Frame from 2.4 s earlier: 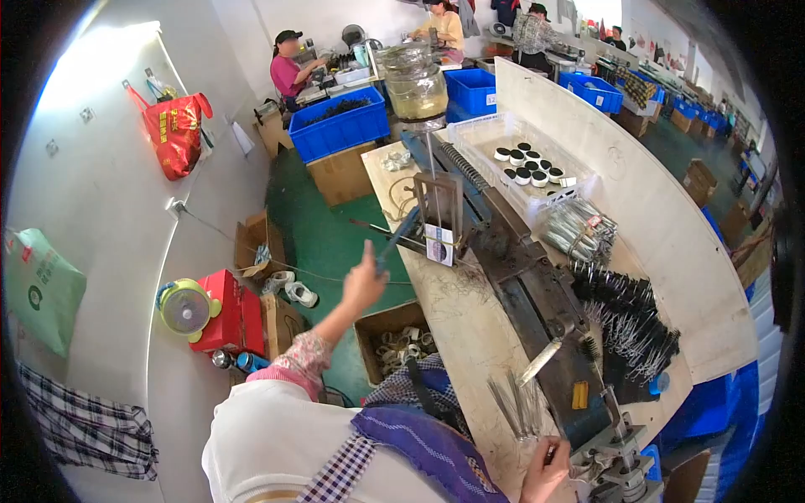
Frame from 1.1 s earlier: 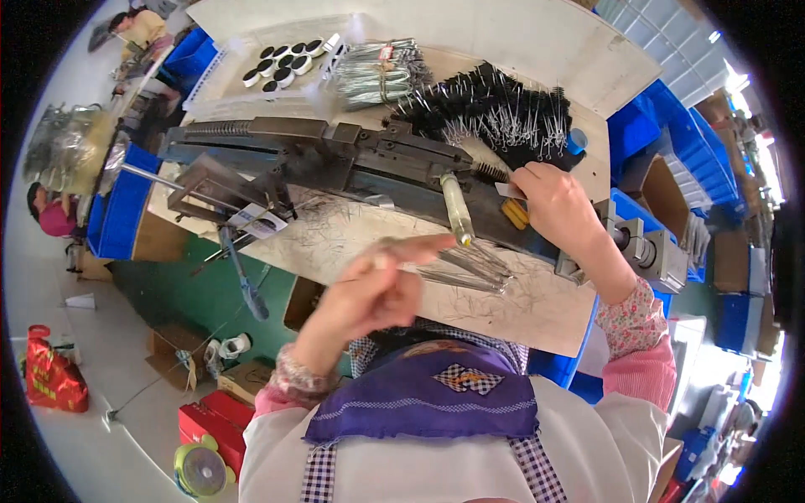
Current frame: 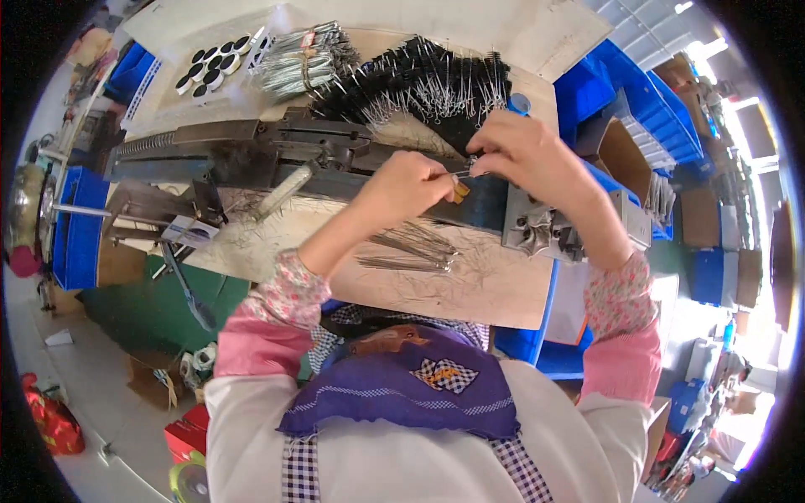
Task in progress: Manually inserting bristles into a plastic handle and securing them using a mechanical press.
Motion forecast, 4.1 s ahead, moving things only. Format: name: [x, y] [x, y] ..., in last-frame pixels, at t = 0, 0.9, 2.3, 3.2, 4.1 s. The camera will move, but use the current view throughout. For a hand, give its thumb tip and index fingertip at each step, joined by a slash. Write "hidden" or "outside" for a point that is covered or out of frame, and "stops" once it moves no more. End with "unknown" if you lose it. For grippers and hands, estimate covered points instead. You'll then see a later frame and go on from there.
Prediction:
pale clamp lever handle: [284, 191] [284, 185] [361, 190] [354, 213] [354, 213]
wire-stem black bristle brush: [460, 172] [387, 129] [390, 129] [418, 154] [418, 154]
left hand: [455, 182]/[446, 194] [268, 146]/[314, 155] [378, 211]/[369, 191] [232, 206]/[256, 214] [448, 163]/[450, 189]
right hand: [474, 165]/[481, 148] [389, 142]/[388, 134] [402, 146]/[396, 138] [462, 171]/[474, 161] [456, 213]/[460, 207]

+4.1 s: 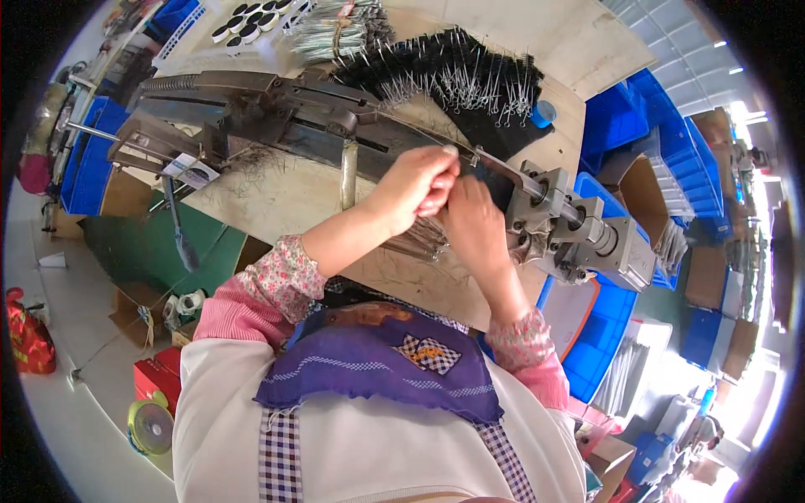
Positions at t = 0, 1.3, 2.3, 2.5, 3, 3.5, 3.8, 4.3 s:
yellow bristle holder: hidden [426, 135] [404, 116] stops
flat metal scraper plate: hidden [464, 112] [427, 114] [422, 117] [420, 112] [464, 175] [459, 174] [461, 162]
left hand: [454, 148]/[451, 174] [415, 127]/[426, 152] [357, 112]/[425, 120] [361, 112]/[422, 118] [366, 106]/[425, 116] stops
right hand: [456, 203]/[461, 198] [445, 128]/[441, 123] [451, 121]/[445, 110] [446, 122]/[439, 113] [452, 111]/[445, 99] [481, 172]/[479, 157] [478, 168]/[477, 157] [481, 162]/[477, 152]

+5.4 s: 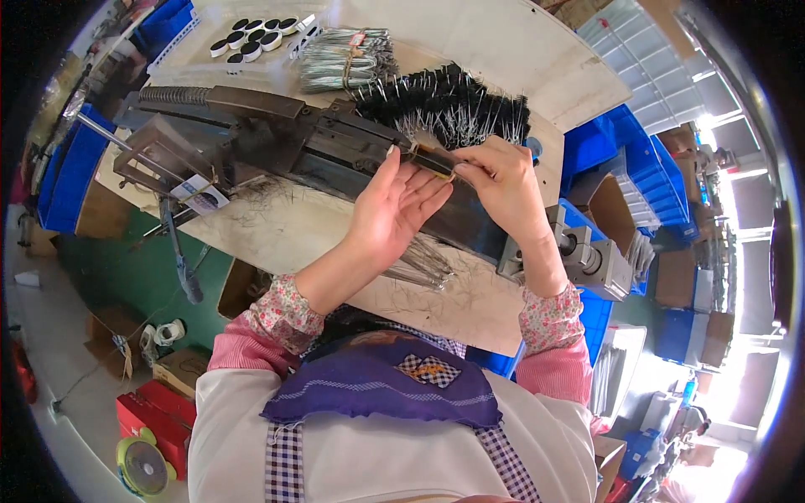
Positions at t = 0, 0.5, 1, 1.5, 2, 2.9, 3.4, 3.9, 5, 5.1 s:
blue-handled lever: [189, 282] [189, 282] [189, 282] [189, 282] [189, 282] [157, 264] [184, 284] stops
yellow bristle holder: [433, 161] [435, 156] [435, 160] [434, 159] [425, 154] [456, 205] stops
flat metal scraper plate: [440, 153] [450, 146] [460, 146] [470, 146] [453, 203] [432, 268] [568, 284] [483, 199] [547, 123] [551, 118]
wire-stem black bristle brush: hidden hidden hidden hidden hidden [446, 166] [446, 166] [446, 166] [538, 107] [544, 103]
wire-stem black bristle brush: hidden hidden hidden hidden hidden hidden [513, 238] hidden [226, 240] [247, 231]
left hand: [390, 145]/[438, 156] [393, 149]/[439, 156] [395, 146]/[439, 155] [391, 146]/[434, 156] [404, 137]/[427, 160] [169, 263]/[137, 246] [366, 263]/[346, 195] [372, 228]/[379, 247] [246, 257]/[265, 280] [300, 284]/[312, 306]
right hand: [462, 166]/[459, 156] [471, 157]/[467, 148] [467, 168]/[463, 157] [479, 159]/[477, 135] [456, 178]/[452, 161] [422, 274]/[427, 266] [540, 262]/[549, 258] [495, 207]/[493, 194] [507, 173]/[501, 164] [530, 124]/[532, 137]

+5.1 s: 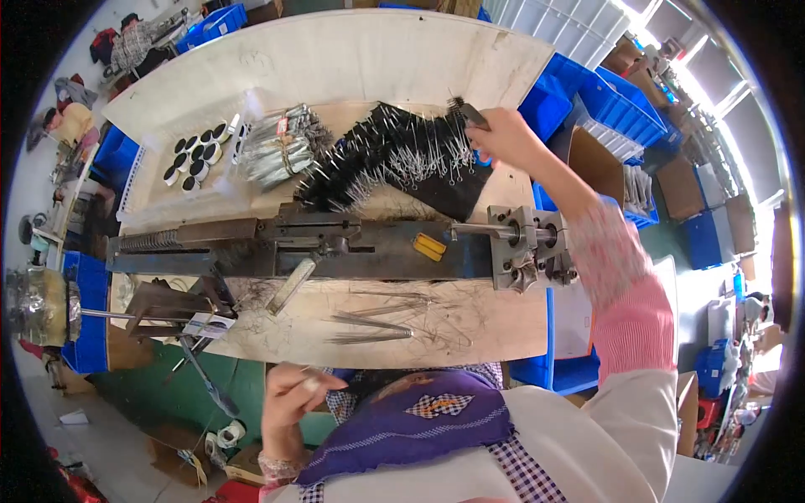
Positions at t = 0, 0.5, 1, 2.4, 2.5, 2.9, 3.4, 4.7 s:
yellow bristle holder: [429, 246] [429, 246] [429, 246] hidden hidden hidden [424, 255] [400, 200]
flat metal scraper plate: [475, 118] [445, 162] [402, 225] [410, 235] [415, 234] [441, 247] [422, 238] hidden
wire-stem black bristle brush: [250, 356] [320, 289] [392, 226] [382, 233] stops
left hand: [312, 378]/[331, 391] [426, 265]/[415, 273] [364, 234]/[366, 223] [231, 302]/[253, 304] [235, 301]/[254, 303] [245, 337]/[253, 343] [245, 330]/[247, 329] [389, 226]/[406, 239]
right hand: [459, 135]/[468, 145] [459, 225]/[460, 216] [405, 219]/[395, 213] [417, 243]/[415, 218] [416, 240]/[420, 215] [434, 251]/[452, 229] [422, 245]/[430, 227] [426, 185]/[415, 177]

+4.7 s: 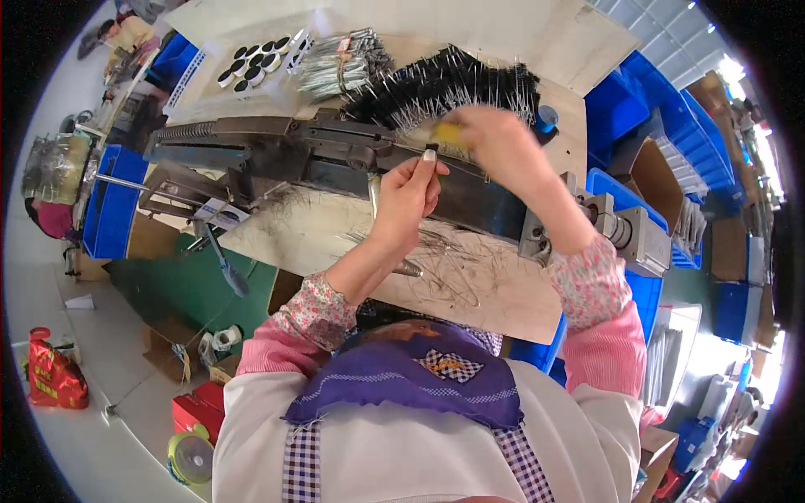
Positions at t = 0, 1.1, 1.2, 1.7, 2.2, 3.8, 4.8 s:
yellow bristle holder: [447, 132] [439, 161] [436, 160] [444, 166] [420, 152] [417, 150] [468, 240]
flat metal scraper plate: hidden [455, 124] [455, 126] [444, 145] [417, 143] [444, 115] [504, 251]
left hand: [429, 156]/[443, 174] [416, 158]/[450, 170] [408, 152]/[457, 157] [386, 148]/[456, 149] [365, 143]/[434, 146] [361, 139]/[429, 142] [467, 242]/[475, 233]
right hand: [477, 125]/[468, 115] [447, 149]/[447, 156] [447, 152]/[446, 158] [473, 166]/[458, 124] [444, 148]/[443, 143] [454, 129]/[452, 115] [488, 250]/[496, 237]

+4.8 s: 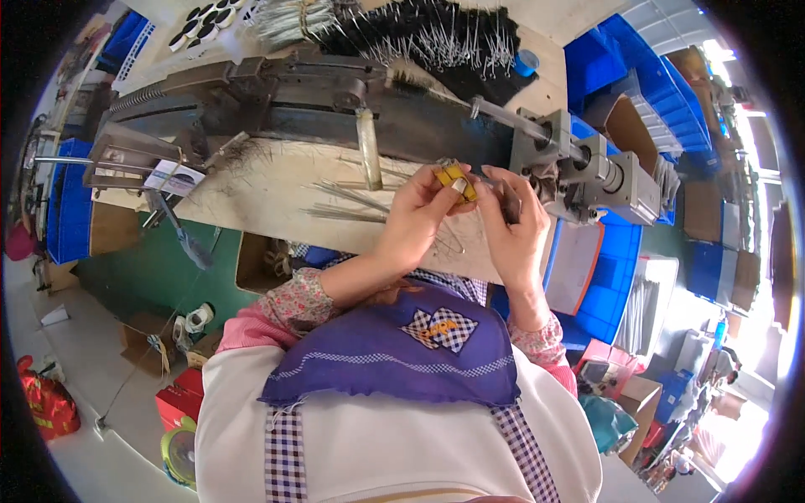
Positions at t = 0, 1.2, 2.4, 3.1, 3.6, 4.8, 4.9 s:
yellow bristle holder: [455, 182] [451, 234] [426, 190] [413, 149] [420, 198] [494, 258] [498, 257]
flat metal scraper plate: [498, 192] [493, 276] [507, 213] [474, 190] [480, 181] [503, 212] [505, 210]
left hand: [456, 183]/[463, 175] [450, 224]/[479, 203] [422, 193]/[422, 171] [421, 153]/[415, 144] [420, 198]/[399, 159] [488, 263]/[476, 205] [488, 260]/[480, 202]
right hand: [480, 191]/[489, 177] [475, 230]/[491, 221] [475, 210]/[471, 194] [451, 194]/[437, 190] [456, 193]/[432, 176] [495, 254]/[473, 217] [497, 252]/[474, 215]

